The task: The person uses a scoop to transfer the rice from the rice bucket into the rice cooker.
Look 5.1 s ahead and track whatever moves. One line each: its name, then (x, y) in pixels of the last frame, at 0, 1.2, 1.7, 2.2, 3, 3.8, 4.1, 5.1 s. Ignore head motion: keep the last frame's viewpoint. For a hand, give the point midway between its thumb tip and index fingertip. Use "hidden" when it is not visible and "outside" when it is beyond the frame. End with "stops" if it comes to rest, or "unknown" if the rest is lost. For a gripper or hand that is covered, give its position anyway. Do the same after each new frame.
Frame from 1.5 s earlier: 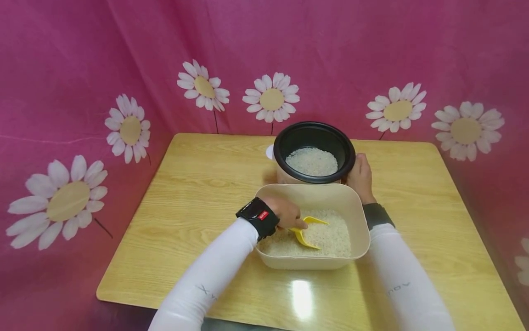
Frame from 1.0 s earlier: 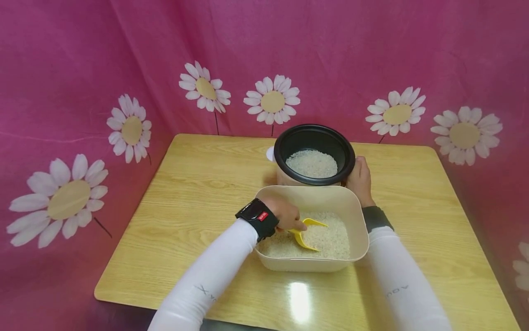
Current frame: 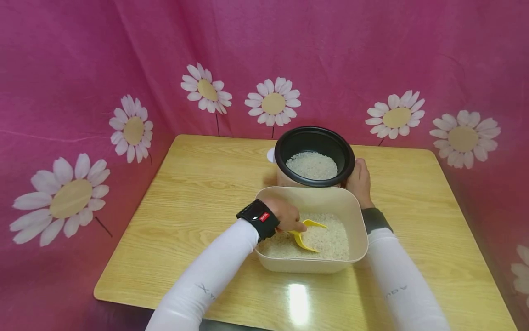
yellow plastic scoop: (302, 234) (302, 234) (302, 234) (304, 235) (309, 231) (299, 214) (300, 212) (291, 155)
left hand: (296, 228) (297, 228) (296, 227) (295, 227) (300, 223) (287, 211) (287, 209) (281, 164)

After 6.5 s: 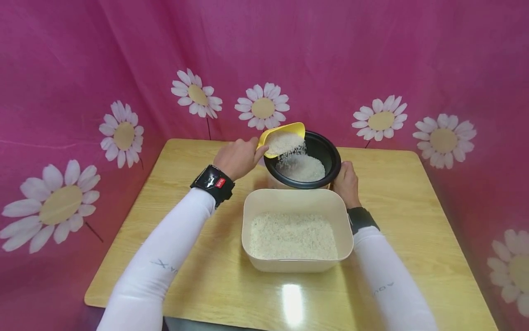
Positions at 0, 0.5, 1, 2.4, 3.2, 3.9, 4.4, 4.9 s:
yellow plastic scoop: (275, 142) (277, 137) (282, 138) (287, 161) (297, 224) (297, 227) (296, 225) (300, 212)
left hand: (265, 151) (265, 151) (269, 150) (272, 174) (281, 224) (281, 227) (283, 227) (287, 214)

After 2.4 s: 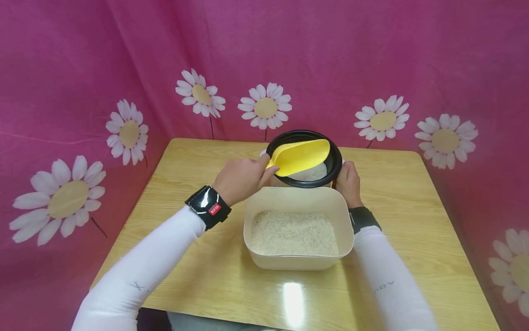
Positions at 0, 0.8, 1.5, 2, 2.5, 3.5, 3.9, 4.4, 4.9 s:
yellow plastic scoop: (289, 159) (299, 221) (299, 224) (298, 223) (302, 210) (304, 210) (304, 213) stops
left hand: (275, 172) (283, 221) (283, 225) (286, 224) (289, 212) (291, 213) (293, 214) (293, 216) (292, 218)

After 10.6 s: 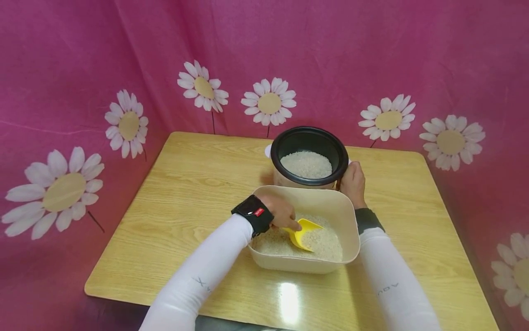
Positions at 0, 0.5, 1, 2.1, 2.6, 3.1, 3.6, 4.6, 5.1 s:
yellow plastic scoop: (300, 233) (302, 233) (303, 232) (305, 220) (299, 215) (297, 205) (300, 171) (293, 147) (296, 140)
left hand: (291, 227) (292, 227) (293, 227) (294, 217) (288, 213) (287, 205) (289, 179) (285, 154) (286, 152)

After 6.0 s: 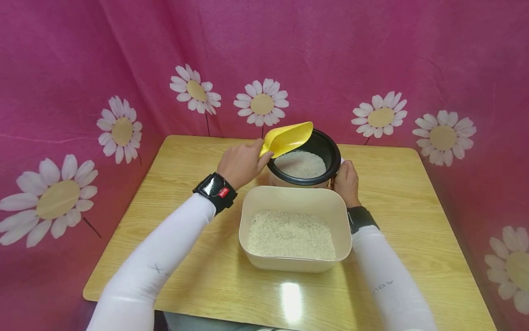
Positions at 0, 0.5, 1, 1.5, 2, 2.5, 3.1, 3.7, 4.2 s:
yellow plastic scoop: (279, 142) (285, 165) (286, 190) (282, 209) (279, 212) (276, 213) (272, 220) (272, 230) (261, 238)
left hand: (270, 153) (269, 175) (271, 196) (271, 211) (269, 210) (263, 214) (256, 221) (260, 227) (258, 226)

